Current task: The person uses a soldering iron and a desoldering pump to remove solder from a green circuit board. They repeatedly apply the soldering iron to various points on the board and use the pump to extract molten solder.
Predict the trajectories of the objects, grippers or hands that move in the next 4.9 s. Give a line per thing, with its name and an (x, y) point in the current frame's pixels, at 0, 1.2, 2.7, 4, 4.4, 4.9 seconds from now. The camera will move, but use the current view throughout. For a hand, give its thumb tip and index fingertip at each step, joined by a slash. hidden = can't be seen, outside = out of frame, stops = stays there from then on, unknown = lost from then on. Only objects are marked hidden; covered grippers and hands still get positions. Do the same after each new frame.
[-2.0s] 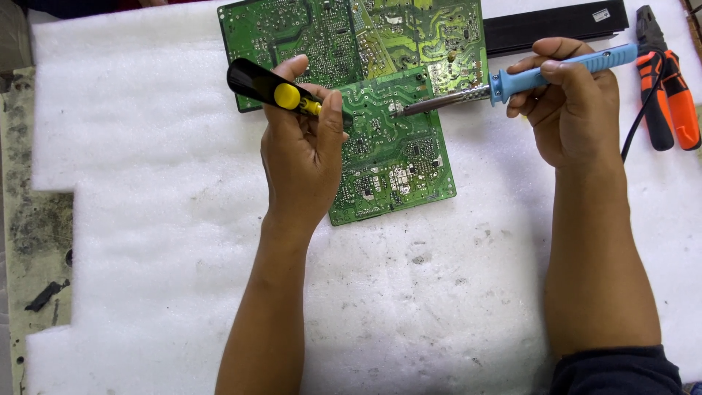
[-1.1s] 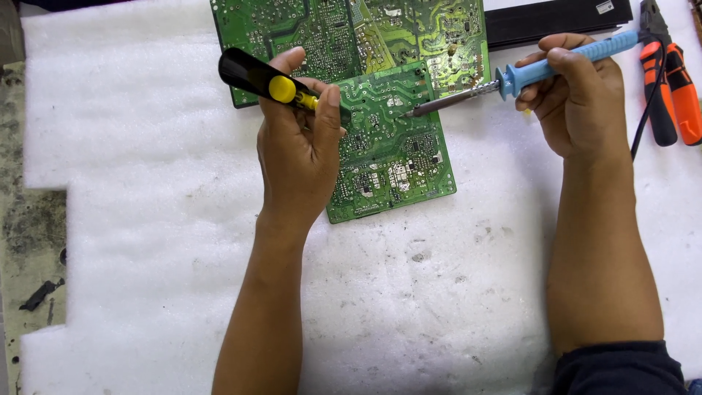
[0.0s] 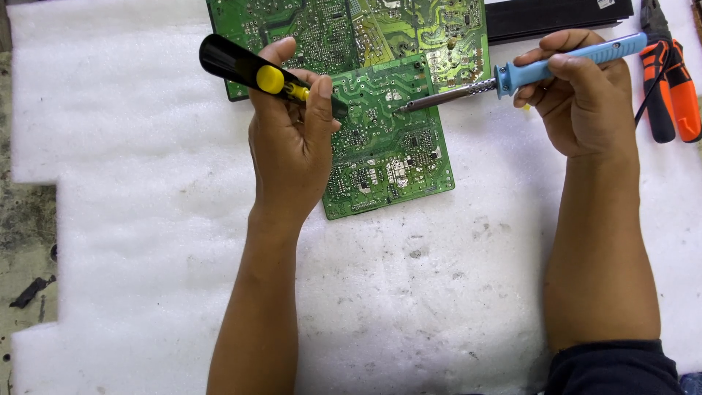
blue-handled soldering iron: (520, 75) (415, 28) (531, 92) (517, 84) (509, 82) (490, 85)
right hand: (550, 58)/(546, 47) (419, 6)/(432, 9) (566, 67)/(559, 74) (560, 66)/(541, 72) (547, 70)/(530, 71) (528, 77)/(512, 74)

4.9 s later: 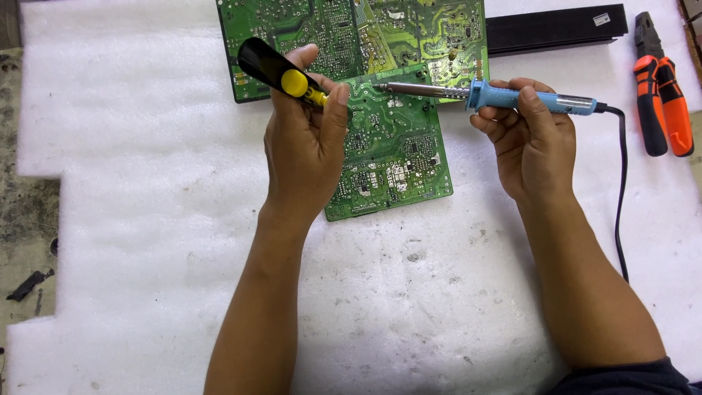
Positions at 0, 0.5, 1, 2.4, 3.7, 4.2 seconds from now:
blue-handled soldering iron: (489, 95) (473, 92) (463, 96) (457, 100) (484, 104) (483, 108)
black and yellow desoldering pump: (297, 84) (231, 73) (241, 73) (201, 73) (272, 81) (277, 81)
left hand: (339, 93)/(314, 55) (276, 71)/(254, 40) (285, 76)/(259, 43) (242, 68)/(220, 46) (315, 85)/(290, 51) (320, 87)/(295, 51)
right hand: (527, 89)/(511, 86) (510, 86)/(494, 81) (500, 90)/(482, 86) (493, 96)/(477, 92) (525, 92)/(506, 92) (518, 101)/(506, 97)

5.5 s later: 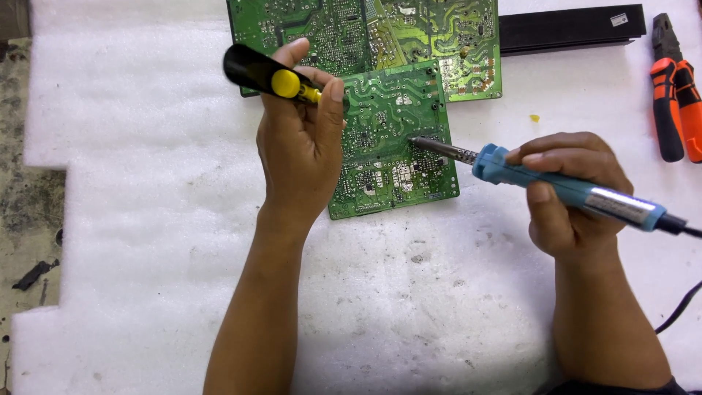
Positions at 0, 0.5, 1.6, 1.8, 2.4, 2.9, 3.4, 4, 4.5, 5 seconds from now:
blue-handled soldering iron: (507, 170) (553, 104) (531, 134) (538, 114) (543, 114) (538, 136) (500, 132) (497, 129) (492, 125) (488, 124)
black and yellow desoldering pump: (291, 86) (292, 86) (319, 91) (314, 89) (280, 101) (266, 109) (322, 117) (341, 133) stops
left hand: (335, 87)/(309, 51) (336, 92)/(318, 57) (361, 103)/(337, 65) (358, 101)/(336, 64) (226, 70)/(270, 68) (236, 72)/(285, 67) (286, 85)/(314, 70) (330, 116)/(341, 94) (334, 114)/(342, 93) (337, 118)/(343, 98)
right hand: (537, 179)/(535, 162) (601, 66)/(578, 86) (574, 120)/(572, 114) (585, 84)/(576, 89) (611, 98)/(579, 95) (608, 138)/(586, 124) (465, 181)/(488, 160) (465, 167)/(476, 158) (460, 166)/(471, 150) (460, 156)/(471, 151)

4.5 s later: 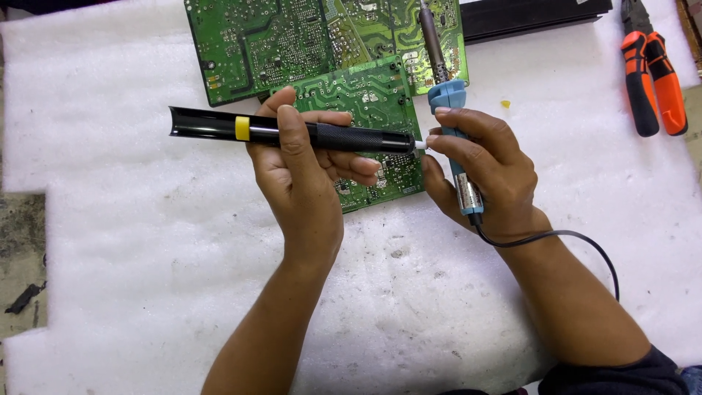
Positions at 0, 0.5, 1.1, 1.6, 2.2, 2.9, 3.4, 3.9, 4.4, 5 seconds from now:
blue-handled soldering iron: (452, 114) (449, 114) (445, 116) (442, 115) (499, 104) (455, 127) (426, 132) (429, 128) (484, 111) (469, 135)
black and yellow desoldering pump: (296, 134) (294, 135) (300, 133) (293, 129) (232, 119) (250, 122) (282, 125) (297, 124) (215, 104) (246, 95)
left hand: (284, 117)/(297, 95) (288, 120)/(298, 100) (300, 118)/(307, 101) (281, 112)/(296, 97) (179, 94)/(219, 84) (193, 83)/(238, 72) (261, 96)/(288, 84) (270, 97)/(301, 87) (217, 87)/(230, 75) (288, 99)/(267, 79)
right hand: (426, 157)/(433, 141) (426, 148)/(434, 141) (424, 149)/(431, 154) (419, 155)/(421, 137) (556, 88)/(550, 80) (450, 166)/(452, 160) (409, 181)/(410, 167) (413, 171)/(417, 169) (509, 138)/(531, 116) (517, 121)/(517, 110)

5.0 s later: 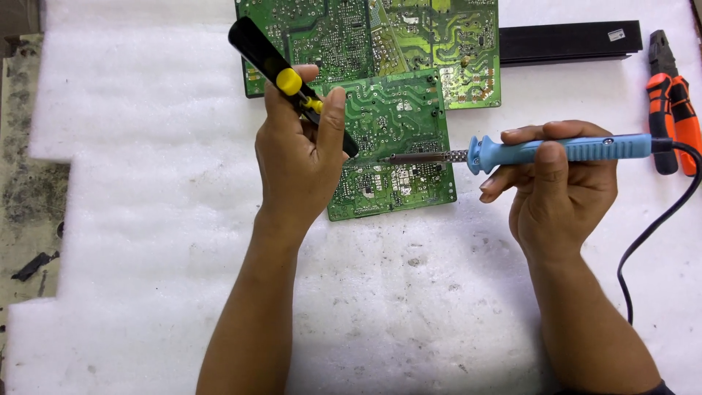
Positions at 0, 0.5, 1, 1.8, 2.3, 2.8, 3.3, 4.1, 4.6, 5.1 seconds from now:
blue-handled soldering iron: (502, 154) (491, 164) (549, 146) (520, 159) (539, 136) (496, 163) (524, 136) (473, 143) (450, 149) (425, 161)
black and yellow desoldering pump: (296, 90) (298, 90) (297, 89) (314, 92) (294, 88) (289, 85) (257, 79) (254, 79) (212, 72) (229, 94)
left hand: (337, 98)/(317, 77) (339, 99)/(317, 75) (337, 94)/(322, 71) (356, 102)/(335, 75) (337, 98)/(317, 70) (332, 93)/(312, 67) (301, 82)/(282, 61) (295, 84)/(283, 74) (255, 71)/(219, 52) (167, 69)/(207, 70)
right hand: (554, 145)/(553, 135) (533, 161)/(542, 145) (613, 137)/(616, 127) (565, 158)/(582, 143) (614, 119)/(591, 115) (546, 159)/(543, 147) (596, 122)/(569, 119) (510, 138)/(509, 148) (468, 167)/(473, 153) (437, 185)/(439, 167)

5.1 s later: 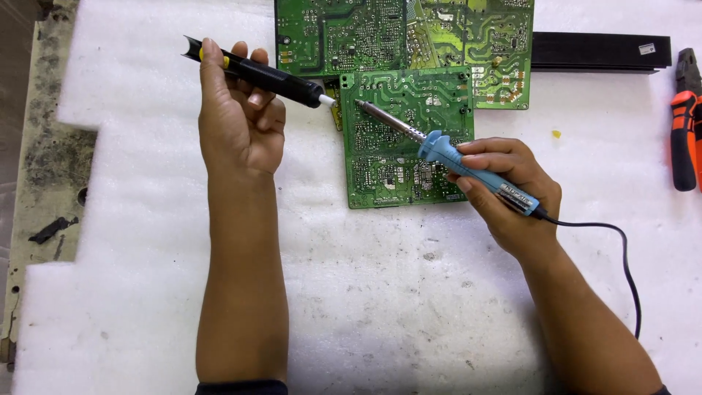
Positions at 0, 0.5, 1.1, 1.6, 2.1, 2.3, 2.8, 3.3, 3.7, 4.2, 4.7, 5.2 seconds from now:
blue-handled soldering iron: (450, 156) (465, 154) (553, 122) (544, 123) (546, 118) (545, 116) (559, 112) (551, 106) (581, 84) (559, 51) (541, 88) (530, 94)
black and yellow desoldering pump: (261, 75) (265, 83) (301, 58) (318, 60) (314, 60) (312, 60) (307, 61) (287, 62) (274, 60) (279, 56) (292, 58) (311, 63)
left hand: (206, 44)/(242, 48) (219, 50)/(256, 51) (328, 63)/(317, 45) (353, 76)/(334, 45) (347, 73)/(327, 44) (348, 74)/(326, 43) (343, 71)/(321, 44) (319, 63)/(301, 41) (302, 58)/(286, 41) (312, 61)/(292, 34) (324, 66)/(305, 41) (348, 72)/(328, 44)
right hand: (460, 180)/(464, 162) (479, 172)/(486, 161) (600, 115)/(600, 114) (560, 117)/(579, 111) (552, 123)/(578, 107) (554, 113)/(575, 105) (580, 94)/(585, 115) (580, 86)/(563, 104) (626, 64)/(586, 98) (590, 16)/(572, 54) (573, 58)/(548, 96) (570, 68)/(537, 91)

